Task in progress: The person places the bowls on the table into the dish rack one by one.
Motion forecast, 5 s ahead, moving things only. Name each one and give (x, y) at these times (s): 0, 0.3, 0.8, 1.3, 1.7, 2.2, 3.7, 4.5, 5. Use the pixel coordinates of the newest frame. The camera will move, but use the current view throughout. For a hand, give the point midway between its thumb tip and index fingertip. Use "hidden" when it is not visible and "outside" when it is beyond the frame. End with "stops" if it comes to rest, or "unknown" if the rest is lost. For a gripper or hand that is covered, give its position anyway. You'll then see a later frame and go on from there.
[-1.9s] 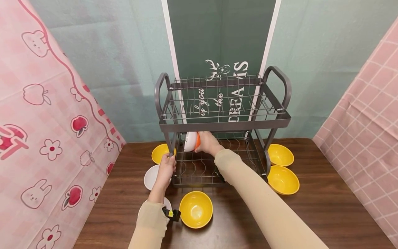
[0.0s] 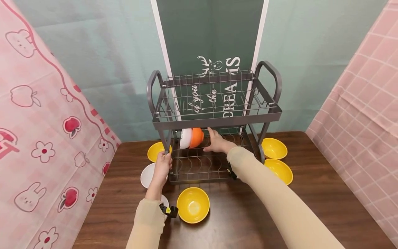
right hand: (210, 138) (210, 141) (213, 149) (207, 157) (199, 171) (192, 201) (200, 226) (206, 225) (207, 218)

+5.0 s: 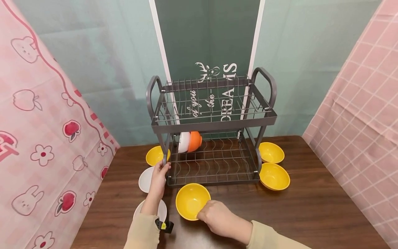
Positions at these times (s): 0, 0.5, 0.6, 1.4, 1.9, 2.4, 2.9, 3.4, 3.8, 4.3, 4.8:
yellow bowl: (193, 201) (193, 199) (193, 199) (193, 199) (188, 195) (194, 195) (197, 190) (198, 180) (200, 169) (206, 152) (207, 145)
left hand: (169, 164) (168, 179) (170, 180) (182, 190) (179, 190) (184, 192) (187, 188) (188, 178) (185, 169) (168, 159) (168, 158)
right hand: (205, 222) (205, 220) (205, 219) (205, 218) (200, 200) (205, 197) (204, 191) (205, 182) (206, 171) (211, 153) (212, 145)

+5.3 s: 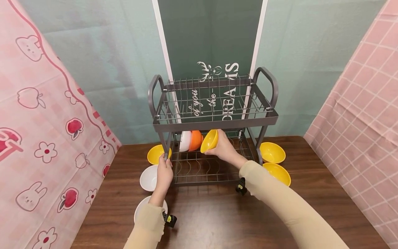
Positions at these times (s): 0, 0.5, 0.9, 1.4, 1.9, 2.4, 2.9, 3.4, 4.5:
yellow bowl: (210, 141) (207, 141) (206, 141) (205, 140) (203, 141) stops
right hand: (213, 141) (211, 141) (209, 140) (206, 137) (203, 137) stops

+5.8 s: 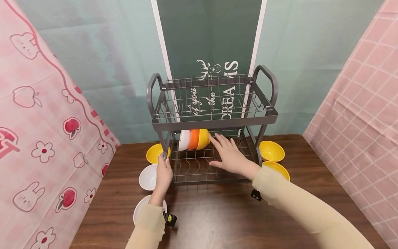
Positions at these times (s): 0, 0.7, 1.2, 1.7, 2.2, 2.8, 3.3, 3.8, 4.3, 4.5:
yellow bowl: (278, 169) (278, 169) (278, 169) (278, 169) (274, 173) (273, 175) (274, 176) (277, 177) (276, 179) (274, 179)
right hand: (213, 150) (237, 170) (267, 171) (270, 179) (269, 187) (272, 189) (274, 191) (275, 190) (273, 194) (270, 195)

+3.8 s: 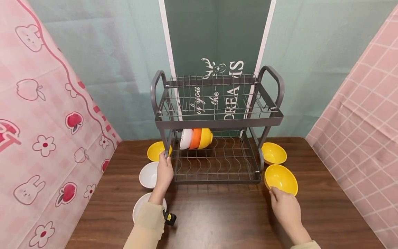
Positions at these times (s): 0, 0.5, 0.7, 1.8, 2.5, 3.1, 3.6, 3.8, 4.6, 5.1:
yellow bowl: (281, 181) (280, 182) (279, 182) (245, 180) (225, 187) (223, 191) (219, 190) (221, 191) (222, 186) (222, 174)
left hand: (171, 155) (171, 155) (171, 156) (180, 170) (214, 185) (214, 189) (211, 187) (211, 189) (213, 187) (210, 178)
right hand: (276, 193) (274, 197) (272, 198) (240, 198) (221, 207) (220, 210) (225, 197) (228, 196) (229, 190) (229, 175)

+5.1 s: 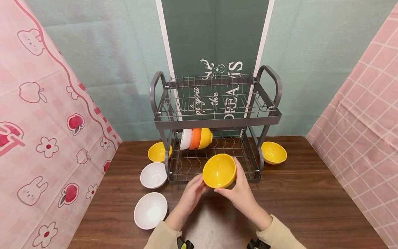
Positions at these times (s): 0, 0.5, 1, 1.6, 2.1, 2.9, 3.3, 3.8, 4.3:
yellow bowl: (220, 171) (227, 150) (224, 144) (221, 141) (219, 140) (215, 139) (213, 139) stops
right hand: (229, 174) (236, 152) (231, 144) (227, 140) (223, 138) (216, 135) (214, 135) stops

